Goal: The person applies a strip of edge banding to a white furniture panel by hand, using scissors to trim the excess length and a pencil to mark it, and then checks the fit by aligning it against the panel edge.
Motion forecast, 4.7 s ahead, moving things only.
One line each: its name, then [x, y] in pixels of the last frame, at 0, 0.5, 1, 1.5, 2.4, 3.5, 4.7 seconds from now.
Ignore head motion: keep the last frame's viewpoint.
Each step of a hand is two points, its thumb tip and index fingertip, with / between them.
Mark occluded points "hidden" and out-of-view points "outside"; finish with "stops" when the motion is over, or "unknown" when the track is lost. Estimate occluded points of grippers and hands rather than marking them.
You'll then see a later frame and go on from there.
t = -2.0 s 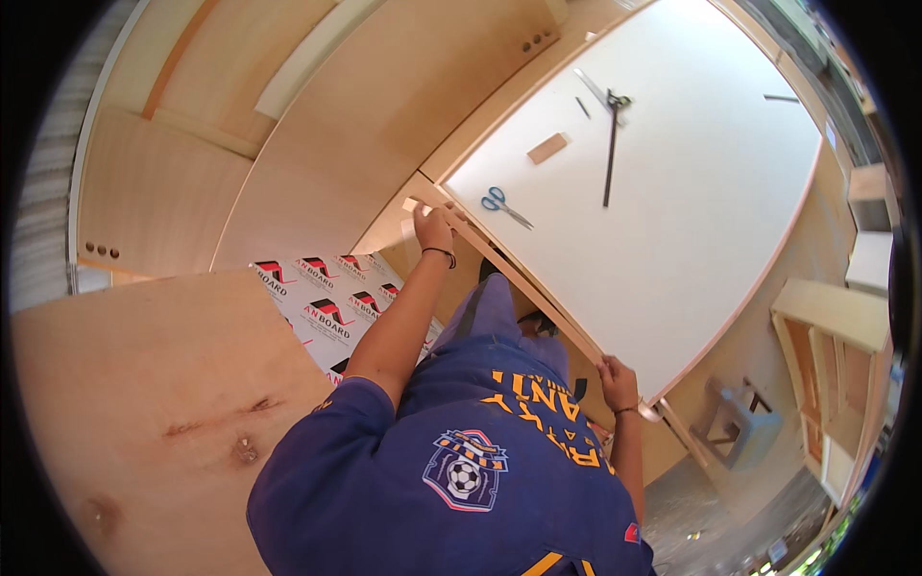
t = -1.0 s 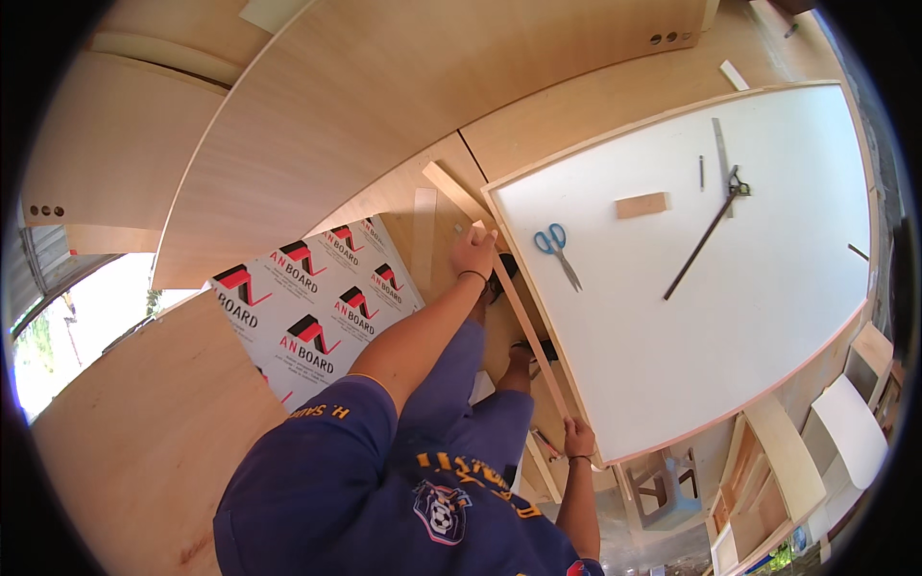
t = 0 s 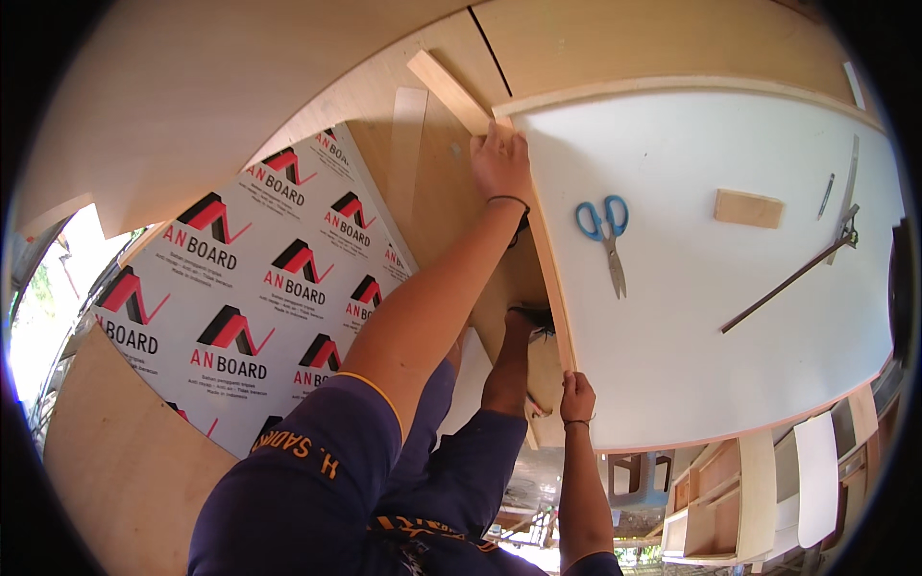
light wood edge banding strip: [550, 274] [550, 268] [546, 268] [544, 268] [544, 270] [541, 269] [545, 314]
left hand: [520, 137]/[496, 125] [513, 126]/[492, 123] [508, 125]/[488, 125] [506, 123]/[489, 134] [499, 119]/[482, 131] [494, 121]/[479, 128] [479, 102]/[472, 106]
right hand: [569, 371]/[566, 377] [570, 367]/[567, 369] [567, 361]/[564, 363] [565, 354]/[565, 358] [566, 353]/[568, 353] [564, 355]/[565, 356] [556, 348]/[559, 350]

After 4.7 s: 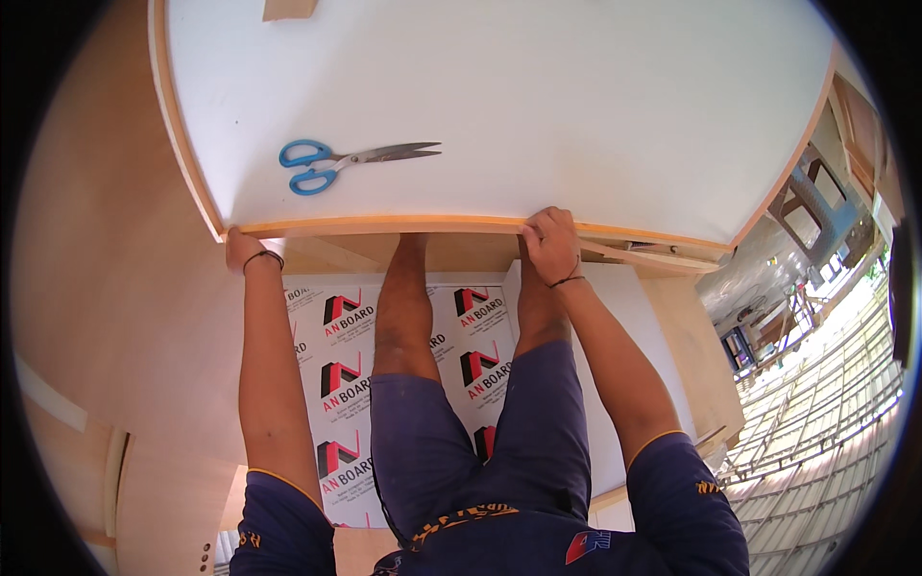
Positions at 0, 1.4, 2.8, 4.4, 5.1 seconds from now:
light wood edge banding strip: [468, 225] [440, 182] [458, 169] [525, 160] [518, 170]
left hand: [236, 224]/[246, 222] [472, 216]/[471, 209] [470, 216]/[469, 209] [636, 230]/[651, 223] [635, 231]/[650, 223]
right hand: [526, 229]/[531, 227] [544, 216]/[542, 210] [655, 231]/[650, 235] [697, 237]/[693, 236] [710, 234]/[715, 241]

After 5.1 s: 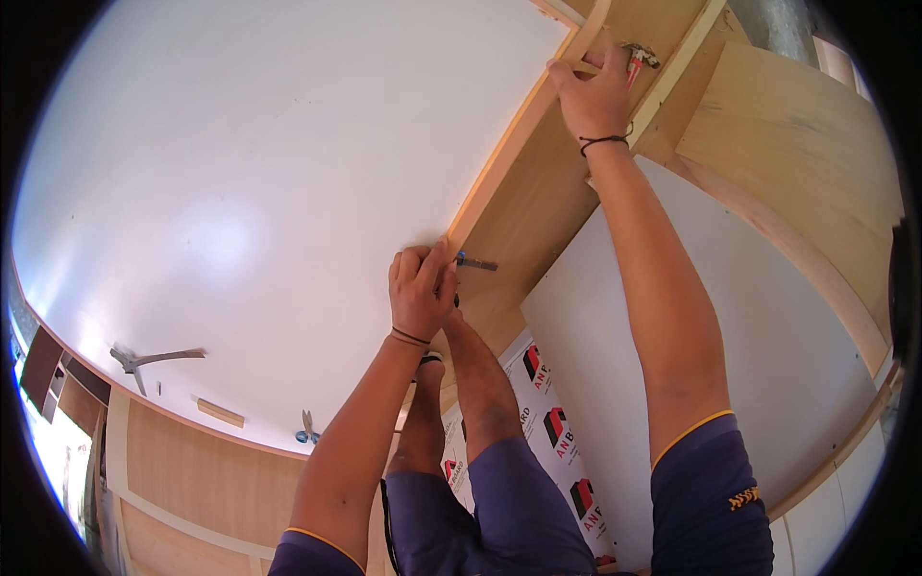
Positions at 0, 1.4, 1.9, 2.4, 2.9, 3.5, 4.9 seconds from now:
light wood edge banding strip: [473, 209] [540, 172] [525, 225] [551, 248] [551, 248] [551, 248] [461, 201]
dark green pencil: [158, 389] [158, 389] [158, 389] [158, 389] [163, 388] [190, 361] [638, 51]
left hand: [447, 268]/[444, 239] [469, 257]/[466, 230] [277, 321]/[252, 323] [249, 343]/[237, 376] [251, 337]/[233, 383] [263, 336]/[243, 374] [552, 59]/[490, 8]
right hand: [549, 64]/[588, 38] [597, 53]/[604, 42] [610, 45]/[621, 32] [268, 223]/[244, 214] [179, 378]/[174, 373] [207, 361]/[208, 355] [596, 54]/[602, 47]

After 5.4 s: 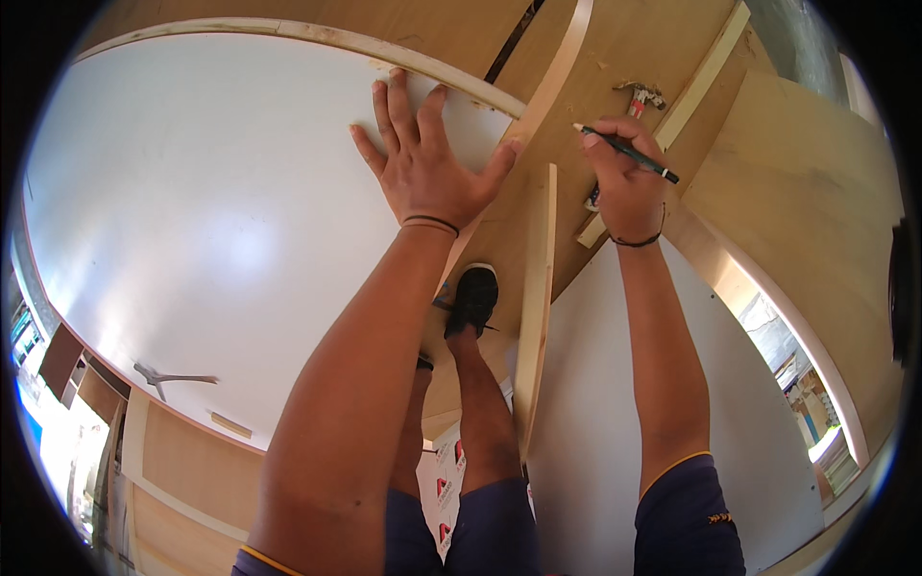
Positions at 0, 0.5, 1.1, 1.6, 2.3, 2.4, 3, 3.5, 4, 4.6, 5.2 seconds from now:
light wood edge banding strip: [461, 248] [460, 252] [459, 252] [459, 253] [448, 247] [446, 237] [436, 179] [444, 171] [534, 39] [666, 73] [573, 169]
dark green pencil: [628, 151] [590, 139] [577, 142] [578, 144] [639, 166] [662, 208] [629, 334] [631, 360] [593, 391] [617, 346] [647, 240]
right hand: [588, 141]/[594, 133] [546, 132]/[553, 123] [541, 134]/[547, 126] [539, 135]/[545, 127] [592, 143]/[593, 133] [619, 172]/[618, 157] [615, 279]/[620, 252] [625, 291]/[636, 262] [590, 330]/[601, 308] [640, 307]/[629, 259] [707, 243]/[686, 217]

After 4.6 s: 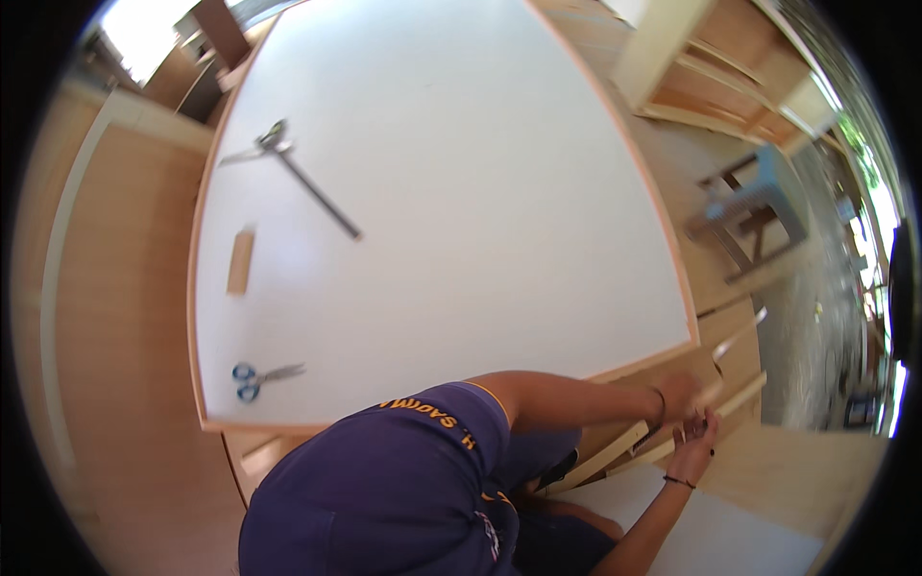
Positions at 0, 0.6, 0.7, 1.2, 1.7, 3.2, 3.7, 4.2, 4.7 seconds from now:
light wood edge banding strip: [703, 395] [604, 436] [613, 432] [536, 261] [469, 191] [481, 283] [573, 331] [573, 358] [532, 329]
dark green pencil: [706, 436] [727, 390] [730, 383] [742, 349] [712, 385] hidden [676, 419] [653, 428] [569, 366]
metal combination square: [268, 141] [268, 141] [268, 141] [268, 141] [268, 141] [279, 138] [274, 147] [287, 158] [410, 304]
dark brown flat strip: [318, 194] [318, 194] [318, 194] [318, 194] [318, 194] [318, 194] [318, 194] [318, 194] [371, 252]
left hand: [690, 416]/[690, 402] [512, 462]/[523, 441] [525, 463]/[532, 440] [349, 257]/[378, 237] [293, 100]/[275, 71] [304, 172]/[295, 163] [286, 179]/[283, 175] [291, 186]/[290, 176] [391, 380]/[404, 358]
right hand: [718, 420]/[708, 410] [750, 387]/[744, 380] [754, 376]/[748, 368] [750, 340]/[747, 335] [719, 373]/[717, 365] [663, 447]/[668, 432] [665, 399]/[673, 391] [648, 399]/[652, 398] [561, 343]/[554, 344]

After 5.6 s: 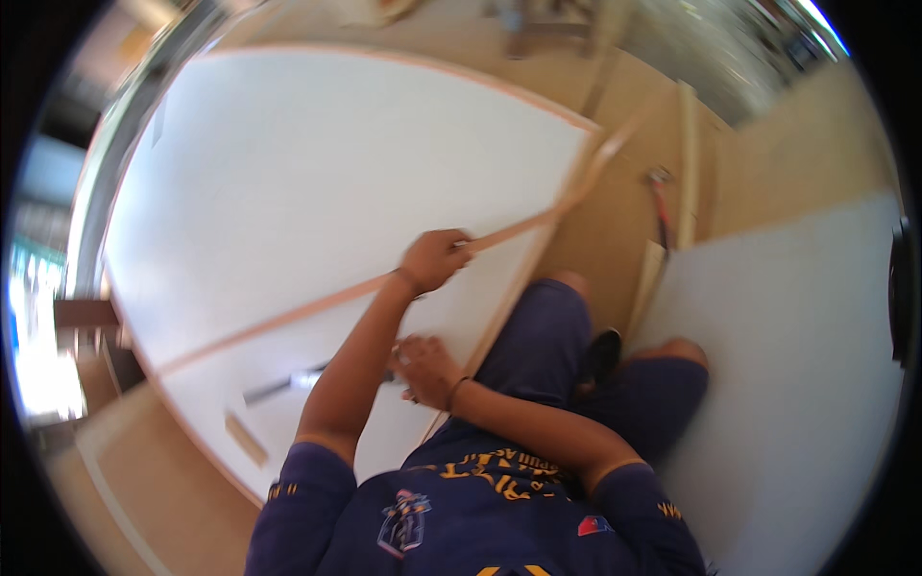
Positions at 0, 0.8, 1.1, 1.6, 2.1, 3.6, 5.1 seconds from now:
light wood edge banding strip: [475, 245] [507, 245] [517, 253] [529, 268] [493, 311] [576, 318] [550, 334]
dark green pencil: hidden [627, 337] [678, 336] [604, 360] [576, 374] [610, 358] [591, 388]
metal combination square: [392, 373] [524, 332] [596, 355] [532, 355] [505, 354] [513, 341] [506, 350]
left hand: [471, 262]/[470, 255] [500, 255]/[504, 251] [508, 258]/[526, 244] [523, 271]/[540, 259] [527, 295]/[547, 284] [545, 327]/[577, 316] [533, 333]/[546, 335]
right hand: [407, 395]/[394, 364] [599, 321]/[600, 312] [661, 297]/[651, 292] [579, 333]/[565, 329] [549, 356]/[539, 331] [568, 354]/[568, 315] [573, 368]/[578, 342]

